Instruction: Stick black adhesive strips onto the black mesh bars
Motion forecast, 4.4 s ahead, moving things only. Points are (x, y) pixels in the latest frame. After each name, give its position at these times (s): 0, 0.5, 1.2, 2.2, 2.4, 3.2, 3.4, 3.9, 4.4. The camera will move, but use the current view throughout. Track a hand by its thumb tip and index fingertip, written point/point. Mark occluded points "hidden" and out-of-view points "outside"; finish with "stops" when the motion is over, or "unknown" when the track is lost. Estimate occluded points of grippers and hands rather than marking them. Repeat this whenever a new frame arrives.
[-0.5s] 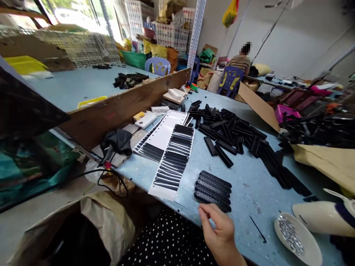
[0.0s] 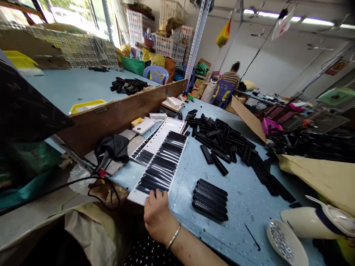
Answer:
white backing sheet of black strips: (162, 164) (167, 181) (168, 184) (169, 171) stops
black adhesive strip: hidden (166, 215) (163, 220) (211, 211) (207, 223) (230, 209) (223, 208) (212, 207) (209, 206)
right hand: (147, 214)/(146, 202) (177, 234)/(166, 225) (157, 223)/(157, 213) (205, 210)/(204, 204) (203, 224)/(201, 217) (236, 217)/(233, 211) (233, 218)/(229, 212) (225, 215)/(220, 209) (221, 214)/(216, 208)

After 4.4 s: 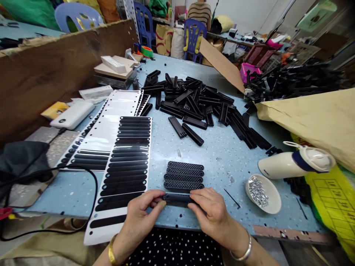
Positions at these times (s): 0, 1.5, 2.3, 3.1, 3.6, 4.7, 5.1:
left hand: (165, 201)/(166, 195) (163, 201)/(166, 195) (164, 201)/(166, 193) (163, 202)/(169, 197) (164, 201)/(168, 196) (172, 198)/(169, 197) (172, 193)/(170, 199)

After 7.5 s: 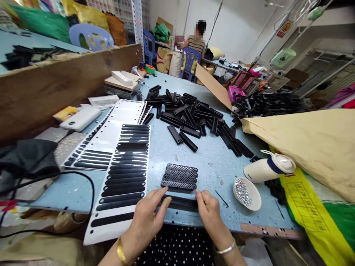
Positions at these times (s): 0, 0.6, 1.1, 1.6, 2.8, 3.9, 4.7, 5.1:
white backing sheet of black strips: (125, 176) (126, 177) (124, 192) (120, 189) (133, 171) stops
black adhesive strip: hidden (115, 211) (108, 231) (113, 217) (182, 201) (183, 188) (179, 186) (178, 186)
left hand: (166, 198)/(170, 190) (95, 230)/(103, 226) (95, 244)/(106, 224) (109, 227)/(114, 222) (164, 195)/(162, 201) (167, 187)/(168, 182) stops
right hand: (199, 192)/(199, 206) (122, 220)/(115, 211) (113, 233)/(108, 221) (118, 214)/(110, 215) (200, 206)/(195, 200) (196, 192)/(192, 187) (191, 190)/(187, 186) (190, 190)/(187, 186)

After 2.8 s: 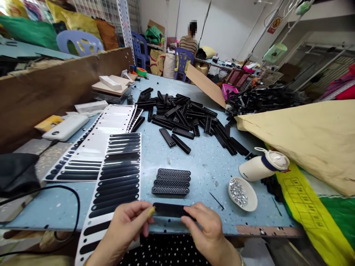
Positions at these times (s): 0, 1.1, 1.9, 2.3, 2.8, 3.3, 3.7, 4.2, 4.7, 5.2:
black adhesive strip: (171, 210) (174, 195) (170, 193) (169, 194) (169, 193) (168, 193) (169, 193) (170, 193) (173, 193) (173, 192)
left hand: (152, 206)/(151, 211) (157, 195)/(158, 190) (157, 195)/(159, 191) (156, 195)/(159, 191) (155, 195)/(160, 191) (154, 196)/(157, 188) (154, 196)/(159, 192) (155, 196)/(159, 192) (156, 195)/(158, 190) (159, 193)/(158, 188)
right hand: (190, 214)/(185, 208) (188, 198)/(184, 193) (183, 197)/(179, 192) (182, 196)/(178, 192) (182, 196)/(178, 192) (181, 197)/(178, 193) (181, 196)/(179, 191) (183, 196)/(180, 190) (195, 198)/(193, 193) (187, 197)/(188, 190)

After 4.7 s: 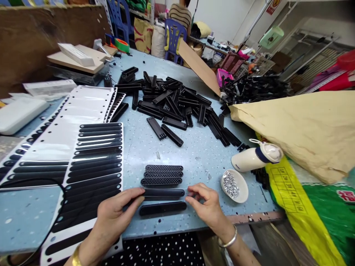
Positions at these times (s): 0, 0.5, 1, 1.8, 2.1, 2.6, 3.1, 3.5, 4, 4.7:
black adhesive strip: (163, 193) (163, 192) (168, 192) (167, 191) (166, 191) (167, 192) (166, 192) (173, 193) (164, 193) (164, 193)
black mesh bar: (163, 196) (163, 195) (168, 194) (167, 193) (166, 193) (167, 194) (166, 195) (173, 196) (164, 198) (164, 197)
thin black pick tool: (211, 197) (211, 197) (206, 189) (192, 192) (190, 192) (186, 193) (202, 189) hidden hidden hidden
left hand: (142, 197)/(145, 191) (145, 195)/(144, 189) (174, 197)/(182, 196) (177, 195)/(185, 192) (177, 196)/(185, 192) (177, 195)/(185, 191) (177, 195)/(184, 194) (167, 200)/(176, 193) (145, 200)/(152, 197) (145, 201)/(153, 197)
right hand: (187, 196)/(185, 190) (179, 195)/(180, 187) (218, 198)/(211, 203) (198, 191)/(195, 197) (196, 191)/(193, 196) (187, 192)/(188, 198) (201, 191)/(195, 186) (185, 192)/(185, 199) (185, 188)/(186, 196) (187, 190)/(188, 199)

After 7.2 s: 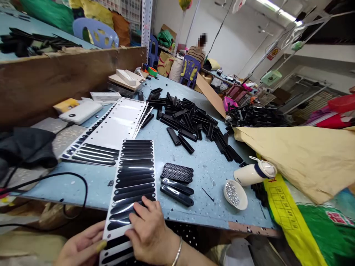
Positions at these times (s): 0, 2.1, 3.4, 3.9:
white backing sheet of black strips: (132, 196) (137, 178) (143, 166) (143, 166)
black adhesive strip: hidden hidden (183, 190) (188, 181)
right hand: (130, 231)/(132, 217) (204, 179)/(199, 178) (192, 194)/(190, 189) (193, 183)/(190, 180)

